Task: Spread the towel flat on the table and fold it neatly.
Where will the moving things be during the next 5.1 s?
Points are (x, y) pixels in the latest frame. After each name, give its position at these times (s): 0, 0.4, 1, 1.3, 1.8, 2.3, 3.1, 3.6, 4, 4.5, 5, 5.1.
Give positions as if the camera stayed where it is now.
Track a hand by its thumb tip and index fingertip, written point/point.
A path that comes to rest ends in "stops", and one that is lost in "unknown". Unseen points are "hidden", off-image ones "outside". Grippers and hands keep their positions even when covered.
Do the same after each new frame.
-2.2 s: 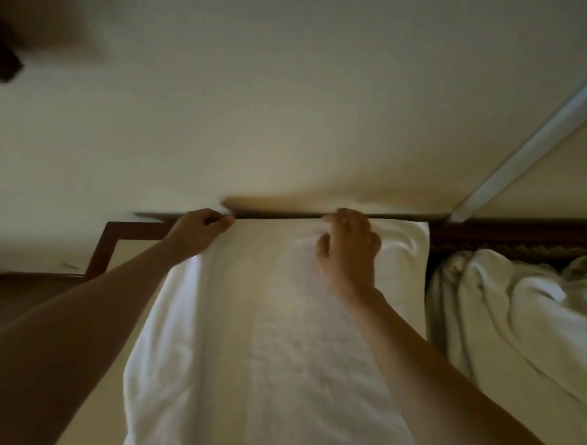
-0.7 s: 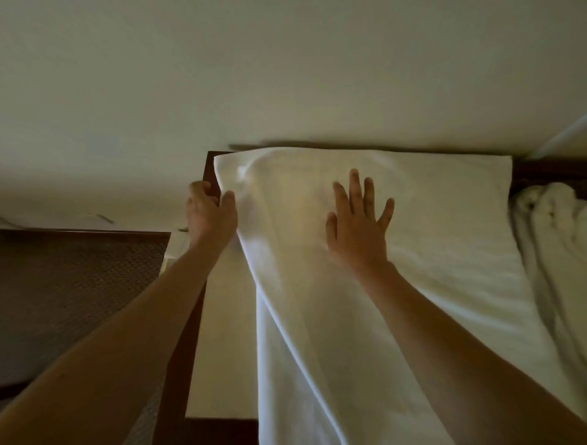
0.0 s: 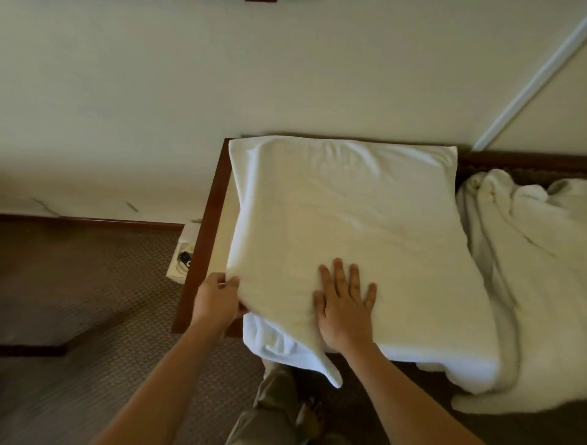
white towel: (353, 248) (343, 249) (341, 253) (338, 251) (331, 252) (331, 249) (331, 242) (333, 242) (332, 237) (325, 228) stops
left hand: (233, 274)/(233, 277) (222, 309)/(193, 302) (188, 334)/(184, 315) (254, 313)/(255, 290) (240, 302)/(220, 275) (322, 302)/(311, 268) (232, 265)/(213, 242) (294, 230)/(288, 207) (295, 204)/(292, 187) (264, 162)/(253, 145) (247, 151)/(234, 139) (244, 149)/(230, 137)
right hand: (319, 291)/(326, 264) (320, 292)/(325, 264) (319, 293)/(325, 265) (286, 311)/(288, 282) (447, 323)/(463, 302) (407, 315)/(416, 289) (440, 278)/(452, 261) (350, 241)/(352, 221) (320, 219)/(327, 201) (353, 180)/(368, 167) (398, 158)/(410, 150) (417, 158)/(431, 151)

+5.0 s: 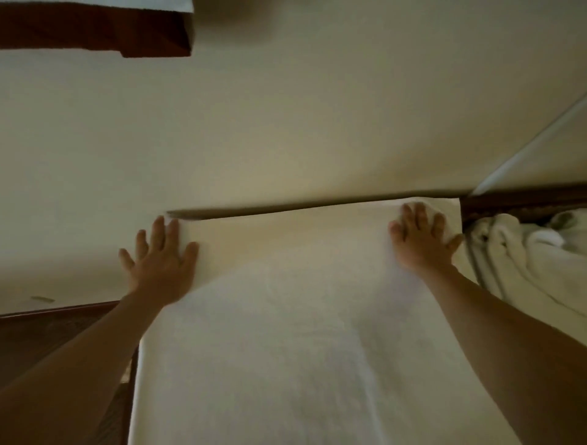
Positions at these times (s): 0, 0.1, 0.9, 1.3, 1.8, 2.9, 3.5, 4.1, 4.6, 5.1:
white towel: (316, 353) (321, 352) (351, 326) (380, 332) (360, 340) (329, 401) (295, 420) outside (366, 423) (381, 349)
left hand: (191, 244)/(170, 224) (187, 242)/(163, 224) (358, 236)/(343, 210) (448, 228)/(438, 203) (297, 234)/(271, 218) (166, 275)/(149, 271) (131, 269)/(137, 267) (133, 230)/(137, 222) (384, 209)/(383, 202) (332, 226)/(337, 214)
right hand: (396, 225)/(408, 208) (420, 222)/(433, 208) (462, 198)/(461, 204) (461, 196)/(460, 201) (460, 200)/(473, 199) (119, 404)/(174, 389) (117, 418)/(134, 410) (126, 393)/outside (442, 335)/(425, 359) (439, 251)/(444, 271)

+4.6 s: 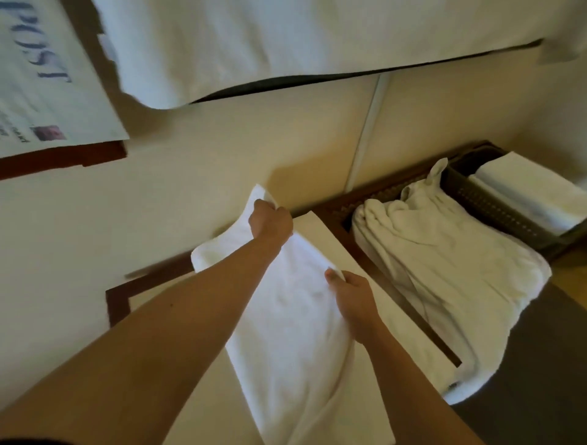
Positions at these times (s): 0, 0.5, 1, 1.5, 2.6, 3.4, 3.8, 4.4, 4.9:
white towel: (307, 349) (312, 310) (310, 307) (310, 310) (310, 304) (315, 312) (312, 309) (320, 326) (324, 328)
left hand: (275, 214)/(274, 210) (254, 240)/(255, 232) (244, 247)/(227, 242) (234, 242)/(222, 247) (229, 258)/(217, 264) (236, 260)/(216, 252) (273, 273)/(256, 257) (236, 316)/(236, 319) (243, 318)/(243, 325)
right hand: (329, 273)/(326, 292) (328, 233)/(338, 245) (324, 219)/(328, 225) (318, 208)/(324, 216) (324, 219)/(332, 223) (316, 223)/(317, 210) (302, 250)/(299, 231) (354, 257)/(359, 266) (362, 256)/(366, 264)

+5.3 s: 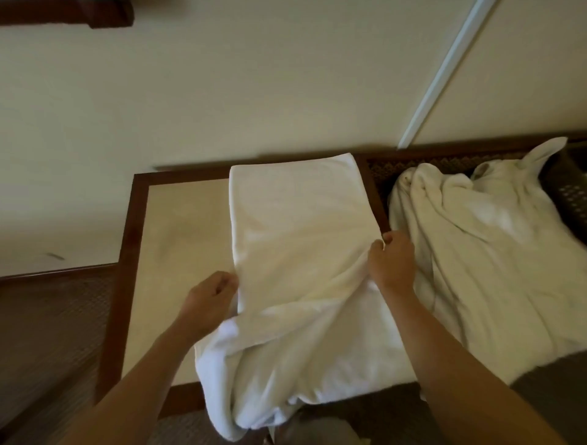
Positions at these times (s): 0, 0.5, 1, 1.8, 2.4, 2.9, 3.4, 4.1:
white towel: (307, 284) (324, 330) (339, 322) (343, 324) (339, 325) (335, 321) (331, 307) (327, 308)
left hand: (232, 281)/(238, 283) (285, 390)/(286, 395) outside (260, 413)/(278, 409) (260, 410)/(269, 415) (251, 400)/(264, 397) (257, 406)/(257, 406) (246, 374)/(240, 366)
right hand: (381, 243)/(383, 238) (329, 324)/(325, 352) (432, 404)/(428, 403) (446, 381)/(444, 392) (442, 381)/(439, 385) (434, 375)/(437, 384) (432, 373)/(436, 380) (411, 348)/(427, 372)

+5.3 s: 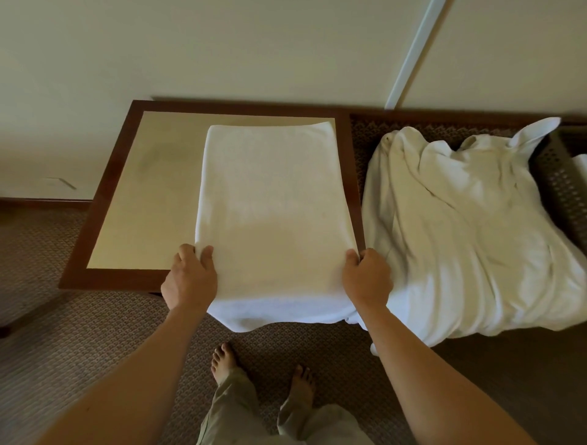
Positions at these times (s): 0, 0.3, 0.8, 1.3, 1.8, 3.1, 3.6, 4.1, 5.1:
white towel: (273, 229) (275, 226) (278, 228) (278, 225) (279, 224) (269, 193) (268, 189) (264, 203) (263, 209)
left hand: (205, 245)/(193, 258) (207, 228)/(201, 247) (235, 245)/(224, 229) (212, 269)/(192, 249) (249, 245)/(236, 220) (231, 107)/(223, 97) (232, 101)/(232, 103) (221, 103)/(223, 94) (165, 289)/(175, 293)
right hand: (353, 249)/(355, 260) (348, 235)/(353, 252) (330, 248)/(333, 229) (344, 255)/(355, 233) (322, 238)/(323, 215) (302, 114)/(315, 101) (306, 106)/(315, 110) (309, 110)/(316, 99) (332, 292)/(337, 293)

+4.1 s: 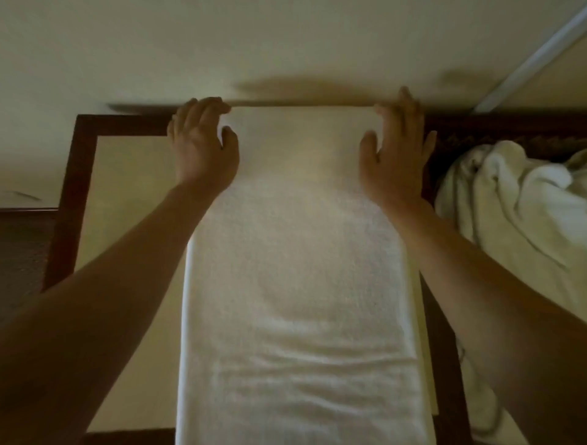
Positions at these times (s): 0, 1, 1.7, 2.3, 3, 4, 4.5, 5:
white towel: (303, 294) (312, 342) (308, 349) (305, 355) (302, 337) (297, 364) (297, 366) (298, 360)
left hand: (223, 130)/(223, 110) outside outside outside outside outside outside outside
right hand: (370, 139)/(379, 114) outside outside outside outside outside outside outside

